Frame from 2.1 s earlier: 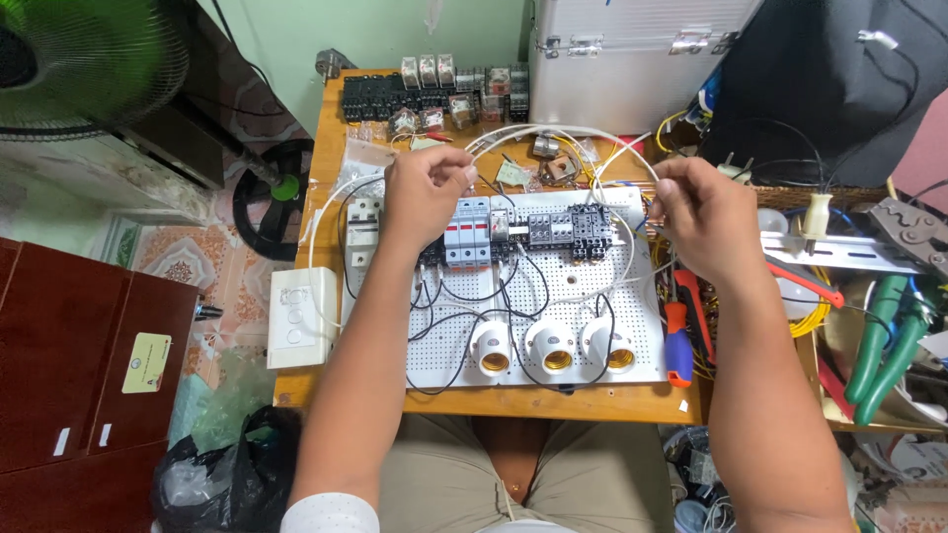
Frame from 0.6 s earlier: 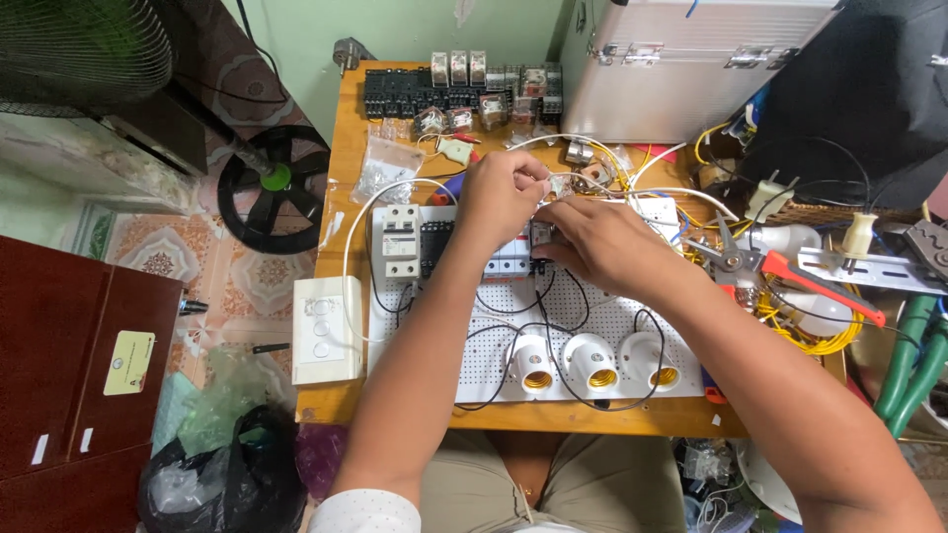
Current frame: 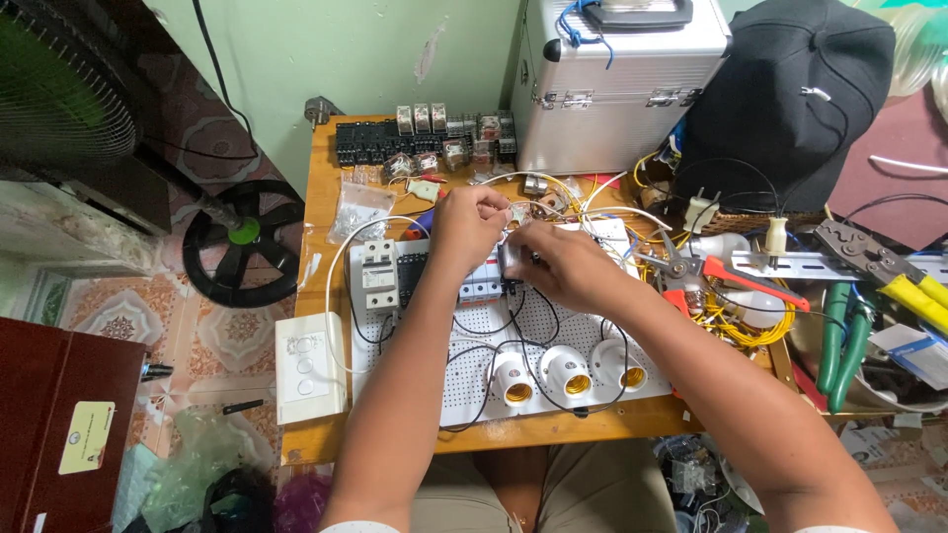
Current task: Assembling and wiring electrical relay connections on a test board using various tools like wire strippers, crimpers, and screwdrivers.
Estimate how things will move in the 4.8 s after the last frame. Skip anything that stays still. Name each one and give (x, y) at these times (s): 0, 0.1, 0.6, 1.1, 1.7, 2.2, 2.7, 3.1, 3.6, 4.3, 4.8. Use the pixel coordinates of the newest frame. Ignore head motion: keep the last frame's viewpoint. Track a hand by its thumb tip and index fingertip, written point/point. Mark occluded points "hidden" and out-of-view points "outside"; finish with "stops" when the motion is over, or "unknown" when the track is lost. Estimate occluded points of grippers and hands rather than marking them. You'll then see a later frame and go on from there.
long white wire: (630, 210) (653, 156) (651, 165) (622, 157) (640, 191) (634, 129) (642, 137) (649, 141) (649, 143) (647, 156) (652, 159)
short white wire: (533, 173) (527, 175) (532, 178) (534, 177) (528, 178) (511, 177) (527, 178) (536, 179) (544, 178) (535, 178) (533, 174)
clear plug-in relay: (512, 259) (536, 224) (602, 200) hidden hidden hidden hidden hidden hidden (586, 194) (586, 194)
blue and orange screwdriver: (676, 365) (676, 365) (676, 365) (676, 365) (676, 365) (676, 365) (676, 365) (676, 365) (676, 365) (731, 346) (750, 247)
left hand: (503, 218)/(506, 207) (501, 219)/(505, 208) (502, 217)/(505, 207) (503, 219)/(506, 210) (505, 217)/(508, 207) (505, 212)/(509, 204) (508, 224)/(509, 217) (516, 223)/(510, 223) stops
right hand: (515, 261)/(514, 242) (534, 235)/(539, 212) (592, 207)/(600, 186) (586, 205)/(585, 197) (543, 225)/(541, 201) (541, 171)/(529, 175) (578, 240)/(572, 209) (832, 345)/(842, 324) (726, 392)/(741, 374) (762, 380)/(776, 361) (817, 267)/(782, 244)

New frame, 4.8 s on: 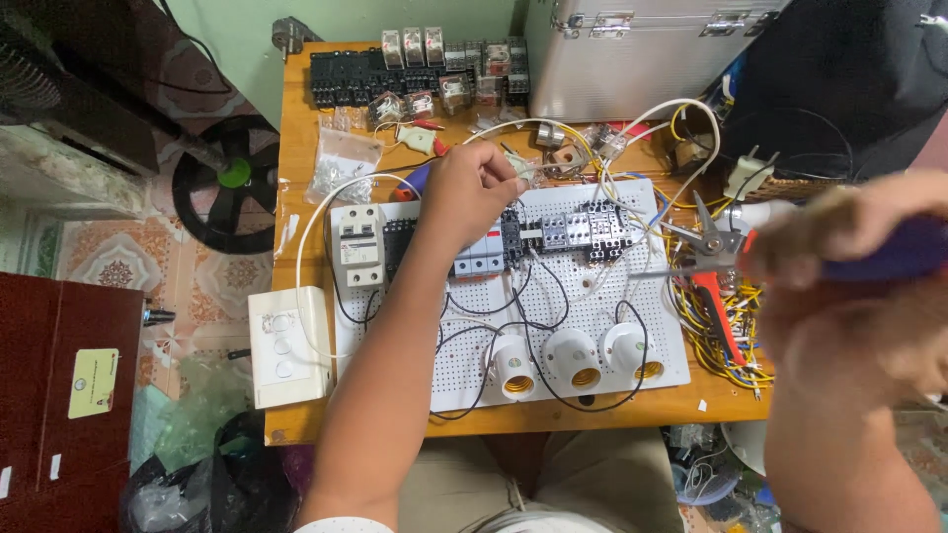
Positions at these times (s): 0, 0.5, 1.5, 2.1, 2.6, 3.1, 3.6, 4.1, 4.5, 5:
long white wire: (699, 105) (702, 113) (698, 105) (690, 108) (699, 128) (689, 118) (689, 100) hidden hidden hidden
short white wire: (545, 121) (506, 121) (501, 124) (504, 127) (508, 124) (503, 125) (520, 121) (529, 122) stops
blue and orange screwdriver: (844, 255) (554, 121) (557, 144) (566, 151) (569, 157) (557, 156) (589, 147) (629, 137) stops
right hand: (940, 286)/(877, 240) (595, 91)/(566, 81) (534, 117)/(543, 120) (538, 160)/(554, 134) (556, 158)/(550, 145) (556, 166)/(546, 130) (566, 152)/(571, 124) (605, 130)/(627, 105) stops

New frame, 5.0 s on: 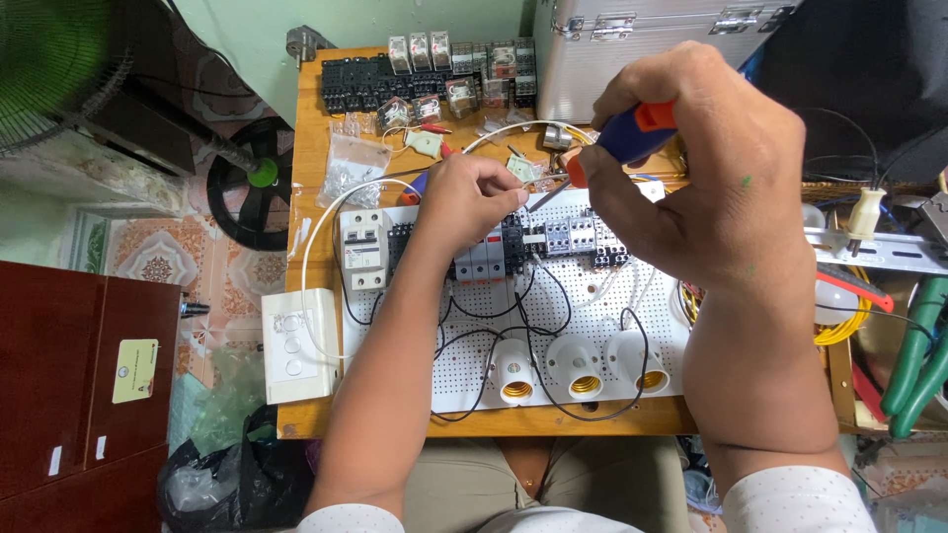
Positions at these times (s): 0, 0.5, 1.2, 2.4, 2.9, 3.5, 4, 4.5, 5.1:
long white wire: hidden (685, 93) (680, 86) (679, 85) (679, 82) (703, 100) (682, 93) (720, 269) (705, 182)
short white wire: (533, 121) (521, 127) (492, 135) (483, 139) (489, 137) (528, 134) (565, 131) (558, 124) (557, 124)
blue and orange screwdriver: (619, 142) (570, 144) (550, 144) (531, 146) (524, 173) (563, 144) (701, 240) (726, 341) (709, 278)
left hand: (527, 194)/(523, 197) (515, 198)/(514, 225) (510, 198)/(498, 221) (512, 197)/(523, 203) (522, 194)/(513, 205) (519, 198)/(516, 208) (529, 192)/(529, 198) (519, 185)/(518, 196) (519, 194)/(519, 196)
right hand: (587, 139)/(608, 117) (550, 155)/(556, 126) (540, 169)/(523, 117) (545, 127)/(508, 102) (517, 192)/(505, 137) (533, 165)/(568, 128) (704, 259)/(682, 214) (734, 367)/(728, 342) (708, 297)/(698, 252)

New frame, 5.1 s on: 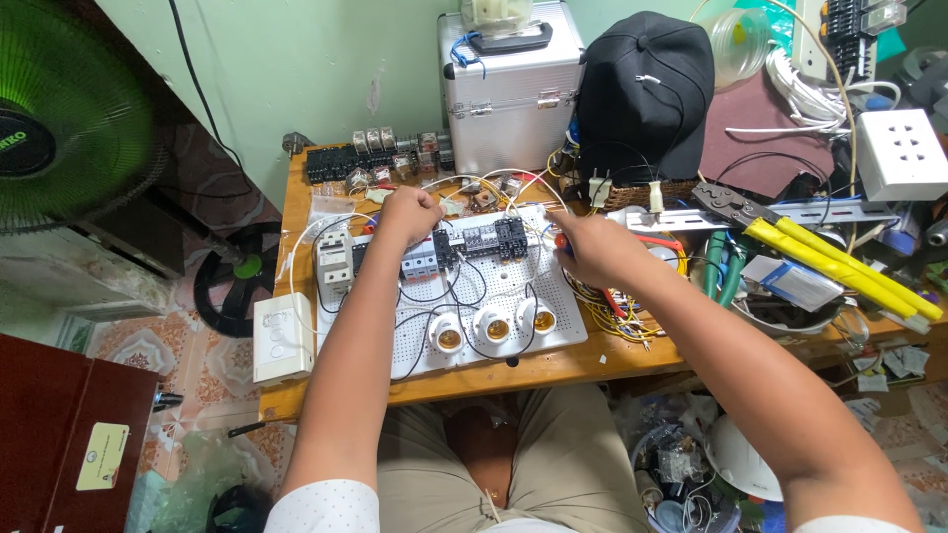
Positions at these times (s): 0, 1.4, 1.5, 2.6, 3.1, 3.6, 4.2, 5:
short white wire: (467, 176) (462, 176) (461, 177) (447, 178) stops
blue and orange screwdriver: (561, 243) (648, 311) (643, 316) (634, 320) (639, 330) (686, 335) (593, 295) (568, 320)
left hand: (441, 216)/(442, 219) (438, 221)/(449, 210) (438, 223)/(449, 210) (441, 213)/(440, 196) (396, 295)/(395, 289) (405, 330)/(401, 324) stops
right hand: (562, 254)/(552, 228) (635, 289)/(622, 271) (633, 294)/(621, 278) (627, 301)/(616, 286) (647, 301)/(621, 291) (709, 293)/(684, 293) (579, 311)/(581, 306) (540, 327)/(523, 303)

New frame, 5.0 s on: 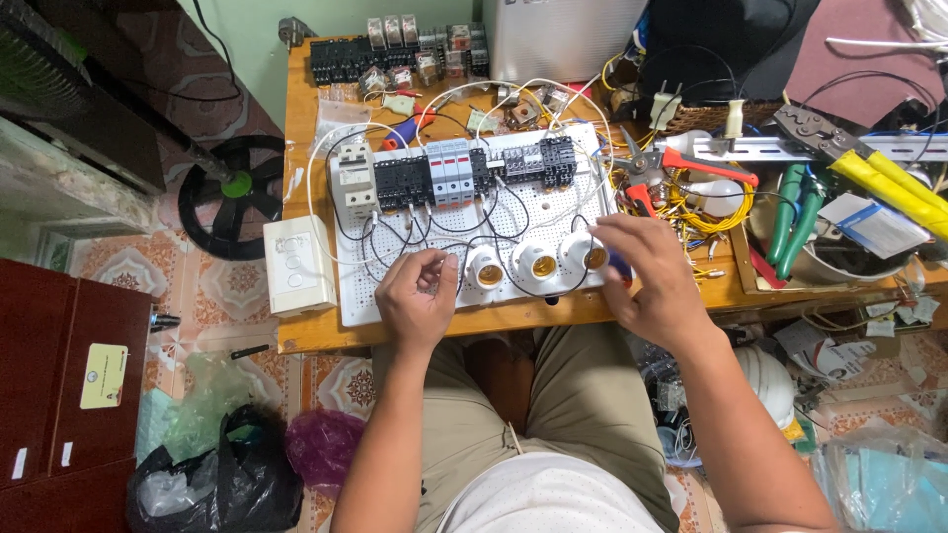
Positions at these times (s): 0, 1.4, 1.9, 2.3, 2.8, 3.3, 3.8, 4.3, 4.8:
left hand: (451, 257)/(447, 260) (444, 262)/(443, 269) (442, 265)/(441, 270) (447, 269)/(446, 265) (382, 280)/(349, 258) (580, 243)/(574, 227) (613, 232)/(618, 195) (688, 153)/(693, 122) (722, 95)/(742, 84)
right hand: (604, 264)/(591, 236) (507, 222)/(515, 220) (610, 197)/(613, 207) (654, 254)/(656, 259) (654, 254)/(653, 266) (670, 248)/(668, 260) (669, 252)/(676, 235) (668, 248)/(671, 238) (683, 246)/(683, 236)

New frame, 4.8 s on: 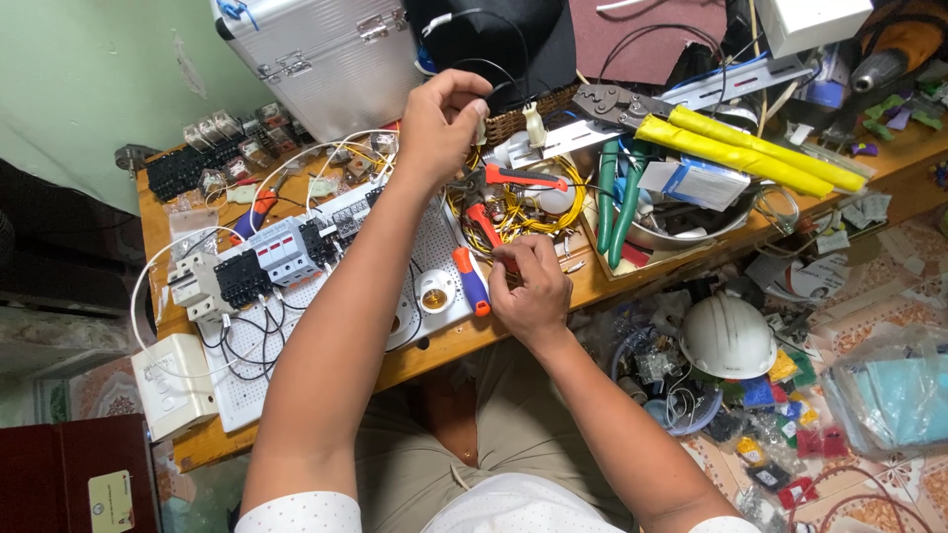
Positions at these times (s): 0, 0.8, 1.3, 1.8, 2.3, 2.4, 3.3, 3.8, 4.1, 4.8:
red-handled snips: (480, 187) (485, 188) (593, 183) (685, 304) (723, 320) (720, 318) (712, 342) (705, 350) (696, 356) (683, 364)
short yellow wire: hidden hidden hidden hidden hidden hidden (457, 183) (457, 207) (500, 251) (482, 204)
left hand: (481, 107)/(492, 92) (435, 172)/(431, 146) (494, 260)/(498, 259) (516, 280)/(525, 283) (504, 233)/(506, 238) (493, 221)/(495, 228) (453, 190)/(462, 189) (467, 200)/(471, 201) (509, 262)/(497, 251) (478, 210)/(476, 217)
right hand: (504, 260)/(497, 252) (503, 260)/(492, 266) (642, 273)/(635, 304) (780, 414)/(801, 456) (858, 426)/(855, 463) (855, 421)/(851, 460) (854, 438)/(856, 470) (840, 431)/(842, 473) (817, 426)/(822, 461) (793, 419)/(799, 452)

